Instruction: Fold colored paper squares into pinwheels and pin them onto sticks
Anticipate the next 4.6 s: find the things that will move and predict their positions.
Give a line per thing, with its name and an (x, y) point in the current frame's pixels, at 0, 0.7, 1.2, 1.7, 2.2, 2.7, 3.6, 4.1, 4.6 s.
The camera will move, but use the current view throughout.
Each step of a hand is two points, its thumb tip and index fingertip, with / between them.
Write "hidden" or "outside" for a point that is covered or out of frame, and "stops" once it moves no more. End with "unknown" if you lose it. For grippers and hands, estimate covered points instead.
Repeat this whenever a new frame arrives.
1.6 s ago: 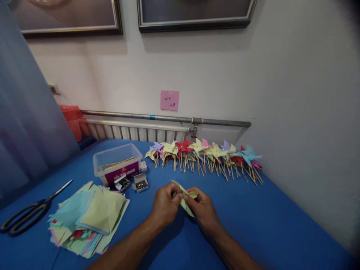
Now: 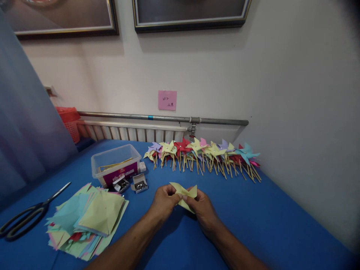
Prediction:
yellow paper pinwheel: (184, 195) (184, 196) (183, 195) (183, 196) (183, 197) (174, 186) (176, 187) (178, 188) (183, 194)
left hand: (184, 194)/(177, 196) (183, 195)/(179, 197) (182, 194)/(177, 197) (183, 196)/(178, 197) (183, 195)/(178, 198) (174, 185)/(171, 189) (176, 186)/(174, 190) (178, 188)/(176, 192) (183, 193)/(178, 196)
right hand: (182, 194)/(185, 194) (181, 194)/(179, 196) (181, 195)/(178, 192) (182, 193)/(179, 192) (182, 194)/(180, 194) (184, 191)/(185, 189) (179, 196)/(182, 200) (183, 191)/(183, 187) (183, 194)/(180, 188)

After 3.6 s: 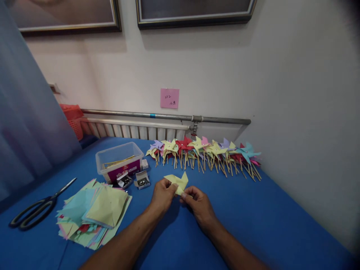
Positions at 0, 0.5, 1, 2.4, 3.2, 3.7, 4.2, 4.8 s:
yellow paper pinwheel: (178, 184) (180, 185) (185, 191) (185, 194) (185, 194) (185, 193) (186, 193) (187, 190)
left hand: (178, 183)/(176, 187) (180, 185)/(178, 188) (185, 190)/(180, 193) (186, 190)/(180, 193) (136, 151)/(136, 153) unknown
right hand: (181, 192)/(183, 196) (185, 188)/(184, 185) (184, 191)/(182, 185) (185, 190)/(183, 188) (185, 191)/(183, 190) (185, 191)/(182, 189) (186, 190)/(183, 188) (186, 187)/(188, 186)

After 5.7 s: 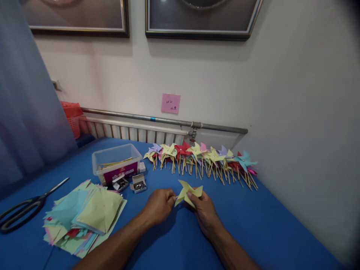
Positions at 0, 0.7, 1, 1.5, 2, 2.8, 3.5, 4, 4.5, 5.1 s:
yellow paper pinwheel: (187, 194) (188, 193) (188, 193) (188, 194) (189, 193) (188, 193) (188, 193) (187, 195) (176, 177) (178, 176)
left hand: (174, 197)/(175, 203) (174, 196)/(174, 205) (175, 197)/(174, 205) (176, 198)/(176, 205) (176, 199)/(176, 206) (176, 198)/(176, 206) (175, 199)/(176, 207) (174, 204)/(176, 209) (175, 192)/(171, 196) (178, 192)/(174, 195)
right hand: (187, 191)/(189, 190) (188, 190)/(189, 190) (189, 190)/(189, 190) (188, 191)/(190, 189) (188, 191)/(189, 188) (188, 190)/(189, 188) (189, 190)/(189, 187) (187, 191)/(189, 191) (194, 186)/(193, 192) (172, 211)/(172, 217)

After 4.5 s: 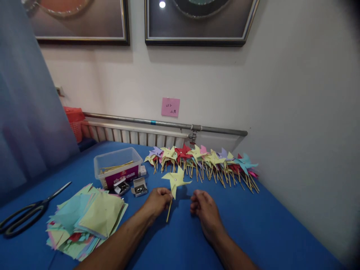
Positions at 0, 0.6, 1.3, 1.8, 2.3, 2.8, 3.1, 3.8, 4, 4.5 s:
yellow paper pinwheel: (176, 180) (178, 179) (182, 179) (184, 176) (183, 176) (184, 176) (181, 173) (180, 173) (180, 173) (186, 171)
thin wooden stick: (170, 205) (174, 204) (178, 203) (179, 199) (179, 198) (180, 198) (178, 195) (179, 195) (179, 195) (185, 194)
left hand: (176, 195)/(171, 199) (178, 195)/(174, 199) (181, 200)/(178, 202) (182, 203)/(177, 205) (182, 202)/(177, 203) (181, 202)/(177, 203) (180, 200)/(177, 202) (181, 202)/(177, 203) (181, 201)/(177, 203) (183, 197)/(175, 203)
right hand: (194, 189)/(193, 196) (173, 214)/(173, 220) (176, 211)/(177, 217) (176, 210)/(177, 217) (177, 211)/(176, 219) (177, 209)/(179, 216) (177, 210)/(178, 216) (179, 212)/(179, 217) (178, 211)/(178, 216) (185, 203)/(184, 209)

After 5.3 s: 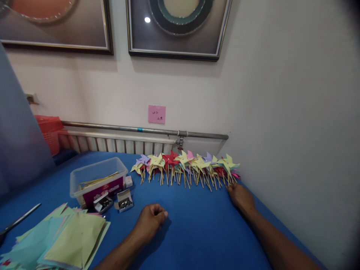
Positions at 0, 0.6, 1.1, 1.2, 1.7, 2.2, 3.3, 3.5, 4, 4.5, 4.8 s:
left hand: (169, 211)/(164, 217) (170, 212)/(164, 217) (170, 213)/(165, 218) (170, 213)/(164, 218) (168, 212)/(163, 217) (168, 211)/(163, 217) (161, 212)/(163, 217) (151, 216)/(153, 219) (77, 244)/(72, 228) (74, 250)/(61, 232) (69, 252)/(66, 237)
right hand: (229, 186)/(227, 191) (232, 185)/(231, 190) (232, 186)/(231, 189) (232, 185)/(232, 189) (182, 200)/(183, 207) (158, 220)/(158, 230) (162, 209)/(165, 223) (162, 210)/(166, 223) stops

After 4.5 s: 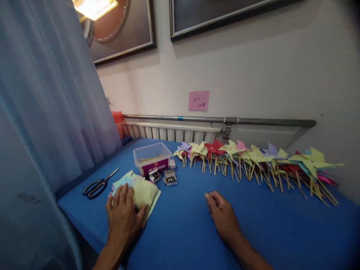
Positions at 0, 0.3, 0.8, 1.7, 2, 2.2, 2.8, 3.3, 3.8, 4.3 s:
yellow slit paper square: (145, 194) (145, 192) (144, 190) (227, 191) (217, 191) (214, 193) (215, 194) (217, 194) (214, 192) (214, 192)
left hand: (141, 201)/(134, 188) (139, 201)/(137, 192) (137, 198)/(136, 192) (220, 195)/(215, 186) (208, 180)/(208, 184) (212, 185)/(207, 188) (207, 184)/(203, 184) (205, 189)/(207, 190) (211, 186)/(205, 187) (208, 185)/(202, 185)
right hand: (205, 193)/(210, 206) (205, 193)/(210, 206) (205, 193)/(210, 205) (230, 184)/(224, 179) (220, 185)/(214, 182) (218, 186)/(212, 184) stops

